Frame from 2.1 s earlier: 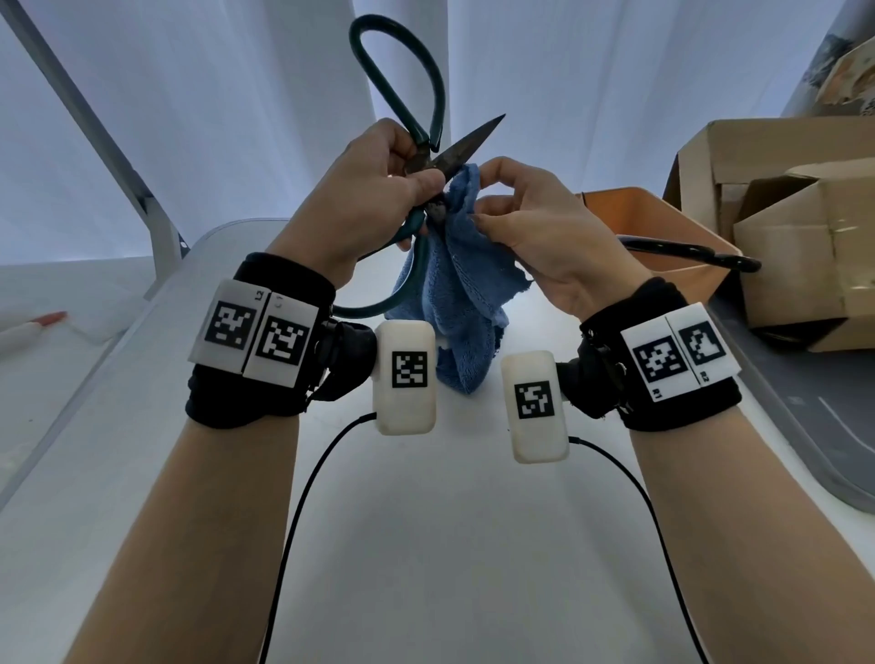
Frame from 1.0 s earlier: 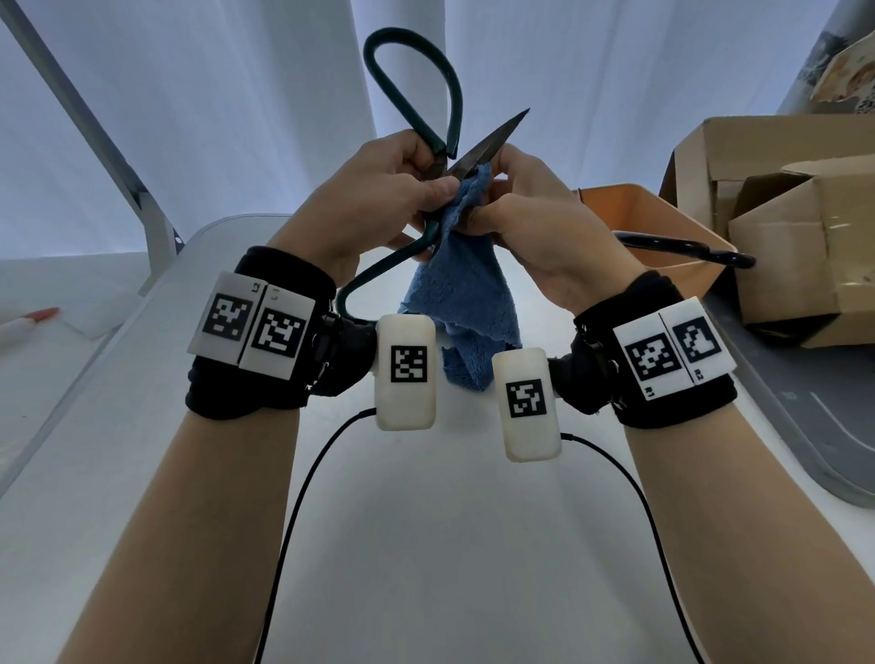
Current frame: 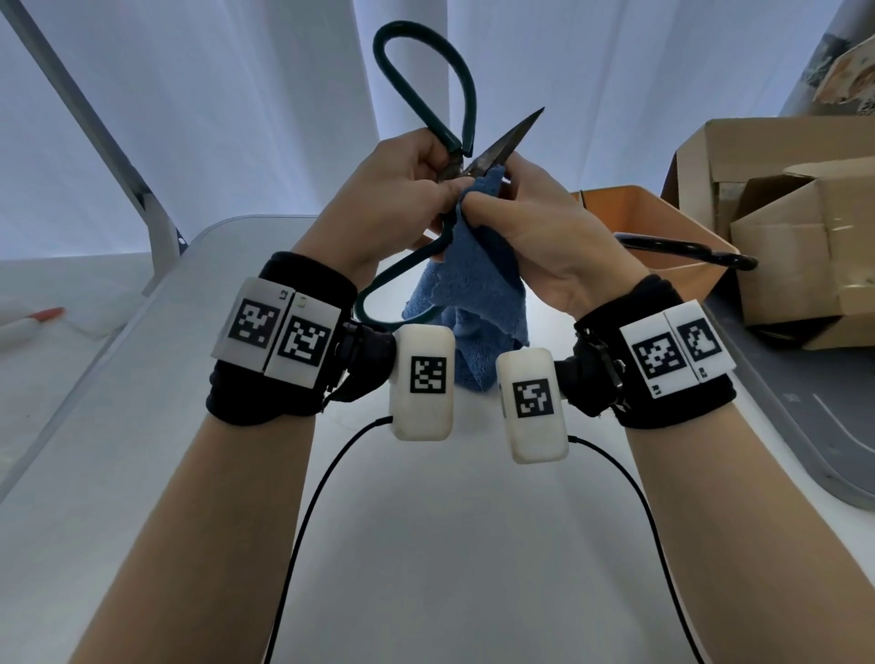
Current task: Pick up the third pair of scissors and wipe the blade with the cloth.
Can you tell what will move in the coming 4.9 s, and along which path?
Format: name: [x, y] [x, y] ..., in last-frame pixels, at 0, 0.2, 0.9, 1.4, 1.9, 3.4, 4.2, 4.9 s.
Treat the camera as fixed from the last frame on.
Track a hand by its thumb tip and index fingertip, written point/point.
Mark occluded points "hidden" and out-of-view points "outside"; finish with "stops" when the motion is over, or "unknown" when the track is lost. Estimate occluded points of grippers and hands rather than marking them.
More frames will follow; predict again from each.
green-handled scissors: [457, 177] [449, 173] [452, 173] [440, 168] [425, 162] [435, 166] [439, 167] [443, 162]
left hand: [466, 177]/[454, 182] [459, 172]/[451, 174] [461, 175]/[453, 177] [448, 167]/[440, 167] [437, 160]/[428, 160] [448, 162]/[433, 167] stops
right hand: [456, 213]/[455, 187] [455, 210]/[451, 187] [453, 215]/[447, 189] [466, 206]/[460, 181] [465, 176]/[449, 198] [451, 197]/[447, 209] [450, 182]/[449, 211] [457, 184]/[460, 209]

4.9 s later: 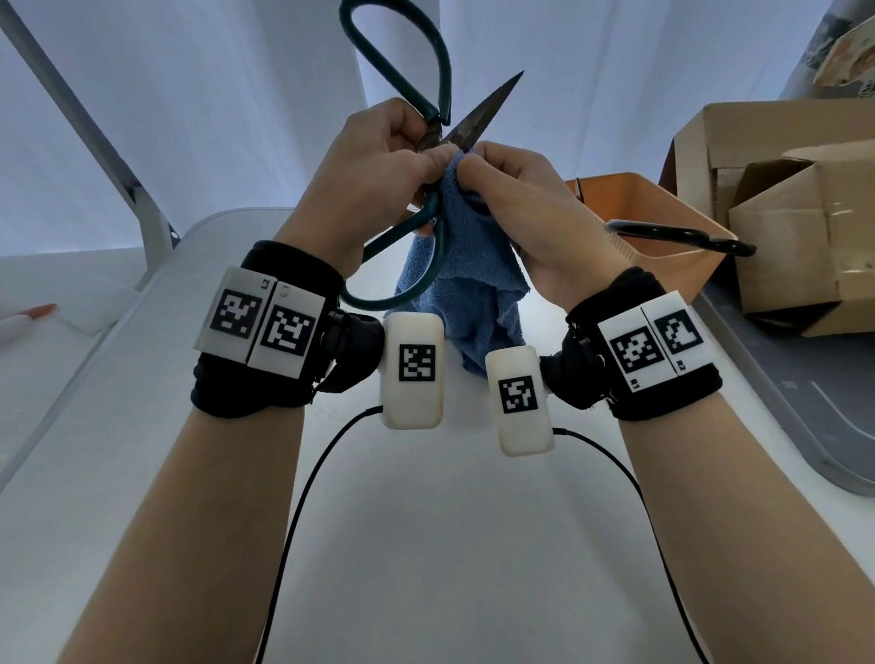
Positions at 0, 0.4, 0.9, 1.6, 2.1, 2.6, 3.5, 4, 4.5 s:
green-handled scissors: [436, 149] [405, 144] [401, 151] [422, 155] [410, 151] [427, 150] [404, 142] [391, 141] [401, 142]
blue cloth: [473, 267] [471, 265] [453, 266] [463, 271] [453, 267] stops
left hand: [447, 147]/[432, 156] [412, 134]/[406, 135] [408, 144]/[397, 141] [435, 154]/[421, 155] [416, 145]/[407, 148] [436, 145]/[425, 146] [413, 133]/[405, 138] [398, 128]/[395, 137] [410, 132]/[404, 136]
right hand: [450, 171]/[454, 197] [478, 180]/[482, 185] [473, 184]/[441, 170] [419, 199]/[445, 188] [429, 202]/[447, 186] [430, 207]/[460, 191] [437, 209]/[447, 175] [437, 210]/[439, 170] [442, 206]/[440, 174]

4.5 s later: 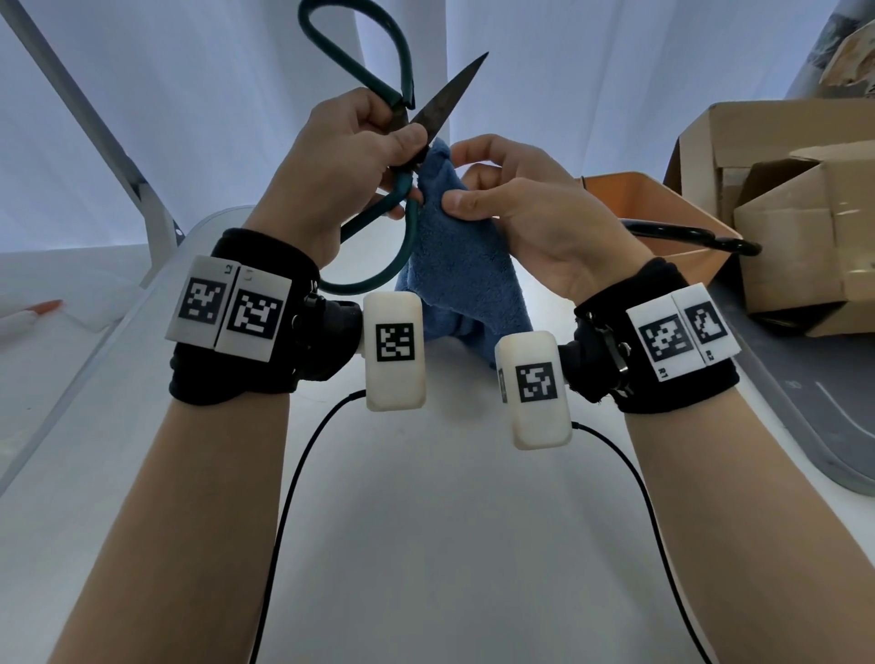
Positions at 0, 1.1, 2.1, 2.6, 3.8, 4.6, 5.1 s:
green-handled scissors: [407, 140] [407, 140] [376, 141] [403, 159] [432, 158] [411, 146] [373, 137]
left hand: [416, 130]/[410, 134] [415, 128]/[408, 136] [380, 128]/[380, 135] [410, 149]/[399, 156] [440, 153]/[425, 160] [422, 135]/[412, 148] [376, 119]/[377, 133]
right hand: [448, 204]/[446, 172] [443, 197]/[446, 172] [450, 210]/[440, 188] [461, 176]/[452, 174] [454, 205]/[456, 165] [440, 196]/[455, 163] [441, 210]/[450, 174]

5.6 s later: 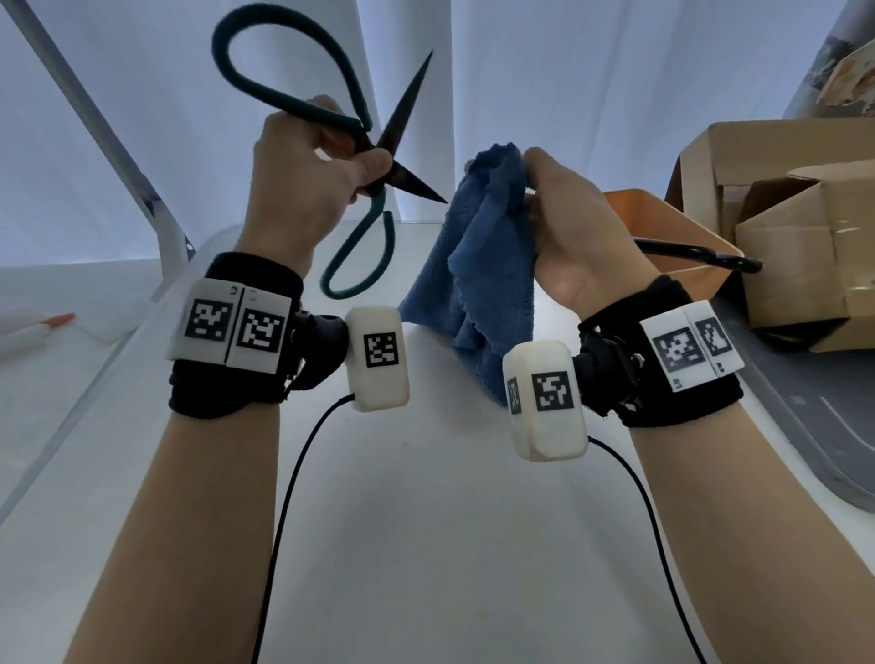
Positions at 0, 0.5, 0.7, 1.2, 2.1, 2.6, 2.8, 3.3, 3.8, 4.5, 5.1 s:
green-handled scissors: [373, 162] [444, 167] [455, 180] [469, 180] [434, 158] [386, 151] [375, 147] [381, 149] [426, 167] [454, 176] [456, 180]
blue cloth: [481, 271] [468, 272] [470, 278] [479, 289] [471, 288] [464, 302] [470, 323] [467, 318] [469, 261] [476, 287] [466, 291]
left hand: [389, 150]/[366, 147] [446, 173]/[420, 171] [471, 169]/[447, 175] [448, 195]/[473, 179] [431, 135]/[428, 142] [381, 131]/[373, 141] [371, 132]/[365, 140] [374, 133]/[367, 140] [423, 150]/[415, 130] [456, 171]/[447, 138] [457, 182]/[453, 133]
right hand: [497, 169]/[473, 183] [470, 133]/[436, 195] [458, 162]/[436, 199] [464, 178]/[449, 193] [451, 190]/[429, 183] [484, 254]/[471, 209] [470, 255]/[475, 232] [494, 328]/[499, 312] [511, 154]/[500, 169] [471, 217]/[486, 181] [476, 219]/[481, 187]

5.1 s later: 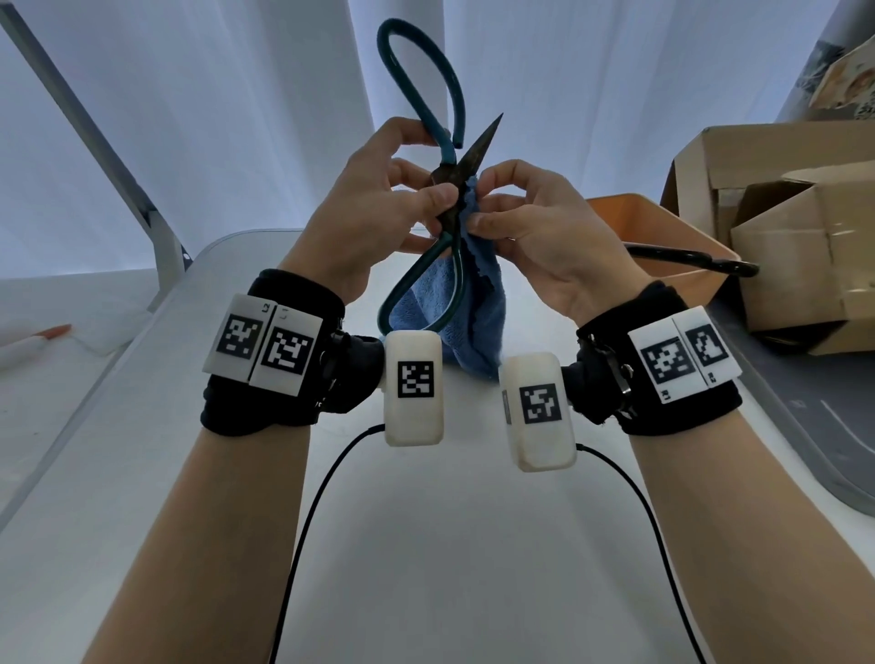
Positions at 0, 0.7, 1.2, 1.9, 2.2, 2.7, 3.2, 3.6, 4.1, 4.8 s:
left hand: [452, 189]/[447, 141] [448, 193]/[444, 141] [450, 202]/[450, 154] [457, 195]/[456, 148] [449, 185]/[446, 146] [441, 182]/[443, 154] [438, 181]/[448, 145] [436, 185]/[446, 160] [440, 187]/[448, 164] [429, 178]/[437, 154]
right hand: [471, 226]/[475, 194] [468, 221]/[474, 195] [466, 230]/[474, 196] [470, 234]/[473, 194] [468, 225]/[470, 191] [454, 228]/[448, 195] [464, 231]/[462, 191] [458, 230]/[458, 193] [451, 227]/[455, 195] [445, 224]/[447, 194]

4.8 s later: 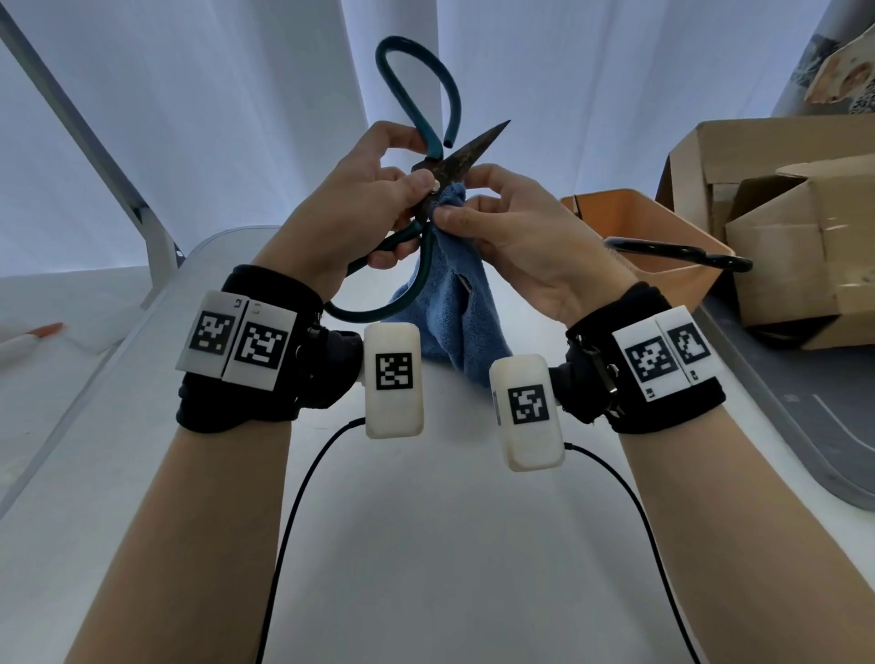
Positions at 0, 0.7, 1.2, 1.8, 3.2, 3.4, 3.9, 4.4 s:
green-handled scissors: [431, 181] [430, 180] [414, 174] [418, 173] [429, 177] [411, 173] [429, 176] [420, 175]
blue cloth: [455, 296] [458, 301] [473, 286] [444, 273] [463, 296] [464, 303] [455, 289] [452, 293]
left hand: [422, 173]/[430, 149] [419, 174]/[427, 148] [401, 168]/[416, 147] [417, 169]/[433, 178] [427, 177]/[427, 167] [409, 171]/[408, 160] [429, 175]/[428, 161] [418, 175]/[418, 163]
right hand: [439, 220]/[440, 189] [451, 236]/[440, 197] [479, 211]/[485, 180] [459, 199]/[464, 165] [440, 224]/[449, 220] [448, 238]/[458, 230] [445, 213]/[450, 207] [436, 219]/[443, 210]

